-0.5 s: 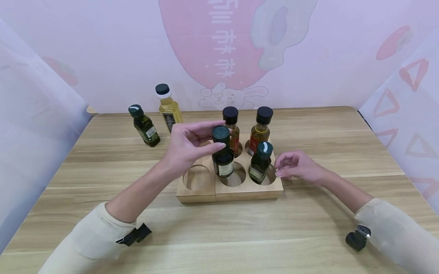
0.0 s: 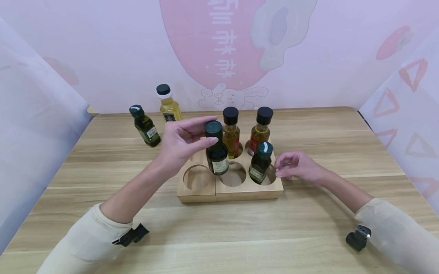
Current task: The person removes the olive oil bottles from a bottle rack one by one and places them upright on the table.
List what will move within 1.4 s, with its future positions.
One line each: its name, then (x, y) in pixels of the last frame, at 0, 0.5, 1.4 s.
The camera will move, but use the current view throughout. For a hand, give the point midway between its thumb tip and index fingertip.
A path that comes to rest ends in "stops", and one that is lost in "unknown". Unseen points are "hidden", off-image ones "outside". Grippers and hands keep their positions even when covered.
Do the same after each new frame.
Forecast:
small dark green olive oil bottle: (217, 151) (211, 146) (204, 138)
left hand: (209, 130) (203, 124) (195, 116)

